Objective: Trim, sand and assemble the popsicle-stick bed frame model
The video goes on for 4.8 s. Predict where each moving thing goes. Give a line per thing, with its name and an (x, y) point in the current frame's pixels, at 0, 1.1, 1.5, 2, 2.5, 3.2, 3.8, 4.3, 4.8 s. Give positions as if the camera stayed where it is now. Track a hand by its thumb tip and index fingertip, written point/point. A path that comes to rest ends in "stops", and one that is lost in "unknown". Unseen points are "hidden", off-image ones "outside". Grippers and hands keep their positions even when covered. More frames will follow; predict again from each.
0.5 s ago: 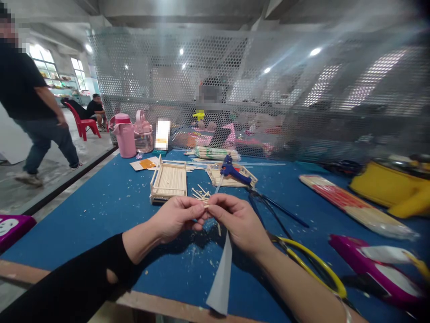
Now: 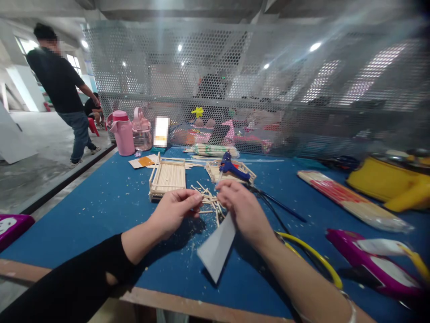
folded gray sandpaper: (217, 247) (200, 179) (197, 175) (199, 173) (198, 179) (213, 189) (212, 188) (210, 187) (207, 188)
small wooden stick piece: (202, 197) (198, 190) (200, 188) (209, 201) (208, 202) (208, 205) hidden hidden hidden
left hand: (208, 195)/(204, 202) (199, 190)/(201, 191) (200, 190)/(203, 192) (205, 198)/(207, 206) (195, 187)/(196, 195) (209, 201)/(210, 219) (206, 203)/(205, 213) stops
right hand: (220, 187)/(218, 191) (205, 205)/(201, 185) (209, 200)/(202, 178) (212, 201)/(202, 181) (216, 193)/(202, 180) (234, 186)/(202, 204) (220, 197)/(190, 194) (218, 195)/(192, 192) (215, 198)/(197, 189)

